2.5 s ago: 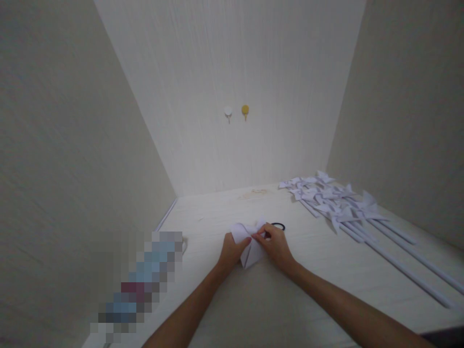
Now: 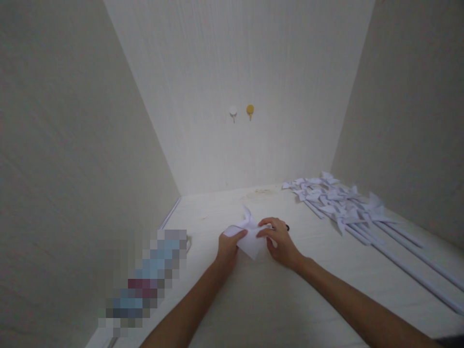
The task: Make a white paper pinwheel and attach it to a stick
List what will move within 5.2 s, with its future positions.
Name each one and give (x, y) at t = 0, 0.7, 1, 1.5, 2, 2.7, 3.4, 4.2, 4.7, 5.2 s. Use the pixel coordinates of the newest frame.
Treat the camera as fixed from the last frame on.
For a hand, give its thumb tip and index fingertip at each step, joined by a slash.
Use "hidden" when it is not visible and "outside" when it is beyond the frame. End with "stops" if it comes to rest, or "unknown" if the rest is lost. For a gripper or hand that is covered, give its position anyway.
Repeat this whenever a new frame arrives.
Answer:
white paper pinwheel: (250, 235) (251, 232) (252, 232) (253, 233) (253, 233) (256, 236) (257, 256) (253, 241) (246, 235) (250, 233)
left hand: (248, 230)/(244, 228) (251, 234)/(246, 230) (252, 234)/(247, 229) (253, 236)/(248, 230) (253, 236)/(250, 229) (256, 240)/(253, 233) (262, 256)/(261, 239) (252, 242)/(245, 238) unknown
right hand: (271, 238)/(258, 236) (257, 234)/(259, 240) (257, 234)/(259, 242) (256, 235)/(258, 241) (257, 235)/(258, 241) (259, 239)/(262, 221) (263, 259)/(254, 229) (262, 241)/(258, 227) (257, 249)/(251, 254) (256, 237)/(257, 242)

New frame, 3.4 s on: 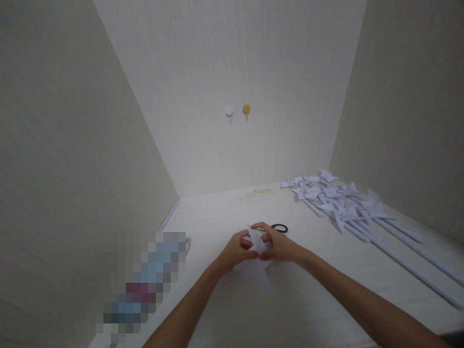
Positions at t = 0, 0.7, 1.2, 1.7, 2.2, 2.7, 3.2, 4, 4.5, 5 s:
white paper pinwheel: (257, 257) (252, 242) (245, 236) (249, 234) (250, 234) (251, 234) (252, 233) (253, 234) (255, 237) (254, 246)
left hand: (261, 257)/(260, 240) (252, 243)/(244, 239) unknown
right hand: (263, 260)/(253, 230) (261, 242)/(257, 228) (256, 250)/(250, 255) (255, 237)/(257, 243) (255, 236)/(261, 244) (256, 236)/(263, 243) (257, 236)/(263, 243) (258, 235)/(264, 235) (259, 237)/(263, 225) (267, 229)/(267, 232)

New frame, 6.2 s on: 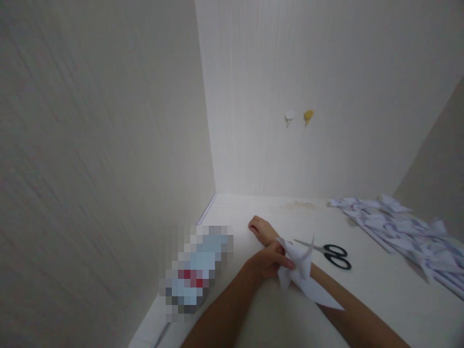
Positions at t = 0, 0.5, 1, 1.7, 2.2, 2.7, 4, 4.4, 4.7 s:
white paper pinwheel: (300, 271) (309, 270) (304, 256) (298, 241) (302, 242) stops
small thin white pin stick: hidden hidden (327, 241) (324, 250) (323, 249) (324, 250) (320, 252) (322, 252) (324, 250)

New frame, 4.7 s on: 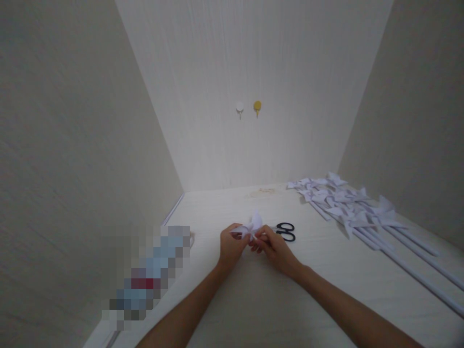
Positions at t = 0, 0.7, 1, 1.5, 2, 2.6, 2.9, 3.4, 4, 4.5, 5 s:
right hand: (255, 240)/(256, 240) (255, 241)/(251, 238) (255, 241)/(254, 240) (257, 240)/(257, 242) (256, 241)/(253, 239) (259, 240)/(261, 248) (260, 241)/(262, 250) (260, 237)/(261, 248) stops

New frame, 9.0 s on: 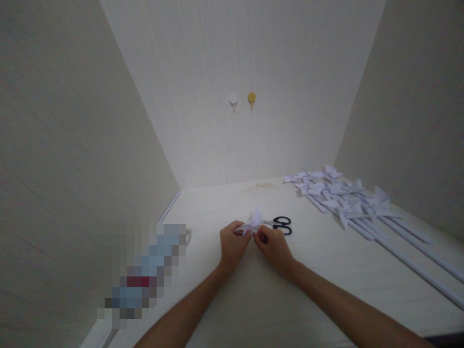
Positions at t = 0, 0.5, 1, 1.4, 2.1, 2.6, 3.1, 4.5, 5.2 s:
left hand: (250, 231)/(249, 230) (249, 231)/(250, 230) (250, 231)/(251, 230) (252, 232)/(250, 230) (251, 232)/(244, 239) (250, 233)/(244, 239) (251, 232)/(245, 238) (250, 231)/(249, 231) (245, 228)/(245, 228)
right hand: (256, 234)/(259, 243) (255, 234)/(259, 243) (255, 235)/(260, 245) (257, 226)/(262, 234) (258, 226)/(263, 234) (258, 225)/(263, 234) (258, 226)/(262, 235) (254, 231)/(258, 236) (253, 234)/(253, 231)

